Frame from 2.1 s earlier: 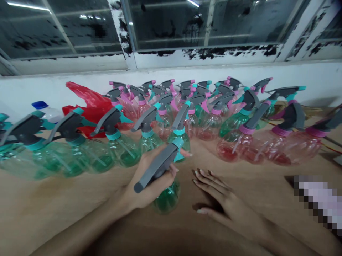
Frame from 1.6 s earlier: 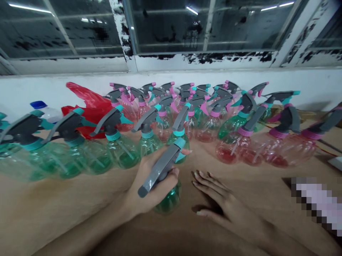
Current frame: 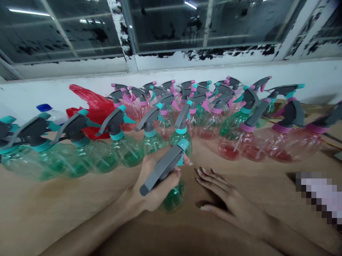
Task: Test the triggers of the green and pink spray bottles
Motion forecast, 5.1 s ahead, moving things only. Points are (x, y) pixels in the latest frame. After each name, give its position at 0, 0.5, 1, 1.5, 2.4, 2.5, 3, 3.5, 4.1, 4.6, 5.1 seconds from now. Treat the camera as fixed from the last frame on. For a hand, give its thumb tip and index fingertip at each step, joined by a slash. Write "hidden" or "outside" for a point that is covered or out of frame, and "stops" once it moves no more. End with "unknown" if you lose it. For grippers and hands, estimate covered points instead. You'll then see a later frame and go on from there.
left hand: (177, 173)/(190, 164) (177, 169)/(185, 167) (178, 169)/(184, 168) (177, 169)/(191, 154) (177, 169)/(187, 165) (179, 169)/(189, 164) (180, 168)/(189, 158) (179, 169)/(187, 165) (178, 173)/(189, 169) (183, 170)/(194, 157) (183, 167)/(190, 153)

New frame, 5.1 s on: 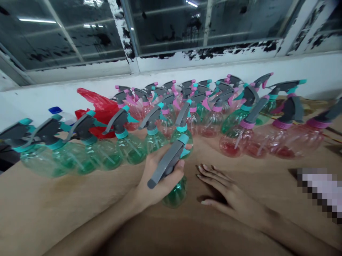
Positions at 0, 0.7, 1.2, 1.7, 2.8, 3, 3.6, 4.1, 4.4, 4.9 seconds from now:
green spray bottle with grey and teal trigger head: (172, 176) (214, 158) (211, 136) (209, 130) stops
pink spray bottle with grey and pink trigger head: (241, 132) (241, 132) (241, 132) (241, 132) (242, 135) (243, 142) (205, 184) (180, 181) stops
left hand: (183, 162)/(189, 149) (244, 160)/(230, 136) (205, 188)/(210, 160) (219, 190)/(229, 169) (239, 153)/(238, 156) (241, 156)/(234, 154) (213, 175)/(227, 160) (186, 169)/(199, 158) stops
right hand: (207, 202)/(197, 175) (208, 179)/(212, 156) (209, 148)/(220, 136) (209, 142)/(218, 127) (242, 142)/(249, 135) (245, 151)/(252, 144) (193, 220)/(200, 177) (212, 194)/(205, 172) stops

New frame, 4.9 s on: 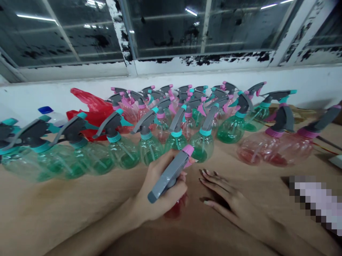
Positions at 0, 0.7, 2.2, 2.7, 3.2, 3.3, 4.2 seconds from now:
pink spray bottle with grey and pink trigger head: (173, 190) (171, 190) (170, 181) stops
left hand: (181, 180)/(193, 166) (180, 180)/(188, 177) (179, 170)/(185, 162) (179, 172)/(177, 170) (178, 171)/(181, 169) (177, 172)/(186, 164) (177, 173)/(181, 169)

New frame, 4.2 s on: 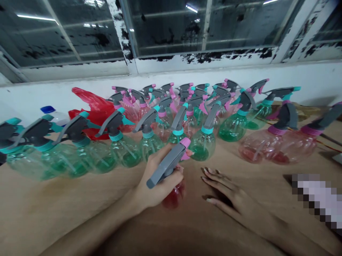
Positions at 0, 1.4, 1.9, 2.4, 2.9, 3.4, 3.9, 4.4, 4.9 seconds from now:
pink spray bottle with grey and pink trigger head: (172, 179) (170, 181) (171, 178) (173, 177) (225, 179) (257, 167) (241, 149) (233, 135) (233, 132)
left hand: (180, 171)/(183, 167) (177, 168)/(184, 166) (179, 166)/(185, 162) (180, 163)/(185, 158) (238, 164)/(244, 157) (285, 158)/(276, 147) (219, 177)/(217, 161) (214, 185)/(215, 173) (219, 182)/(223, 175)
right hand: (212, 199)/(203, 178) (212, 200)/(203, 179) (212, 200)/(203, 178) (211, 204)/(203, 176) (224, 213)/(222, 170) (242, 190)/(246, 165) (236, 164)/(241, 142) (229, 147)/(236, 131) (227, 144)/(236, 126)

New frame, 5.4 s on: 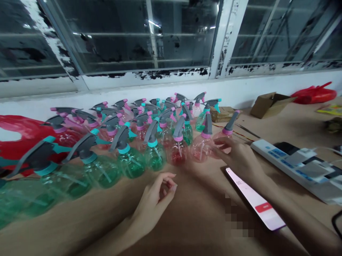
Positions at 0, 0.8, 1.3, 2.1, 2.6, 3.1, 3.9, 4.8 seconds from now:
pink spray bottle with grey and pink trigger head: (204, 142) (204, 160) (171, 190) (115, 207) (116, 211) (113, 213) hidden (115, 213)
left hand: (173, 186)/(176, 179) (185, 189)/(186, 182) (180, 203)/(174, 169) (106, 203)/(117, 189) (105, 207)/(113, 196) (105, 206)/(110, 200) unknown
right hand: (212, 147)/(212, 144) (202, 166)/(207, 156) (158, 220)/(165, 190) (163, 214)/(159, 192) (165, 213)/(159, 191) stops

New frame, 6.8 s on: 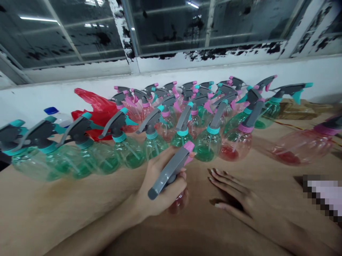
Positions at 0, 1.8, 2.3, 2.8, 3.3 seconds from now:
left hand: (180, 174)/(196, 164) (180, 172)/(190, 164) (180, 174)/(190, 168) (179, 174)/(184, 172) unknown

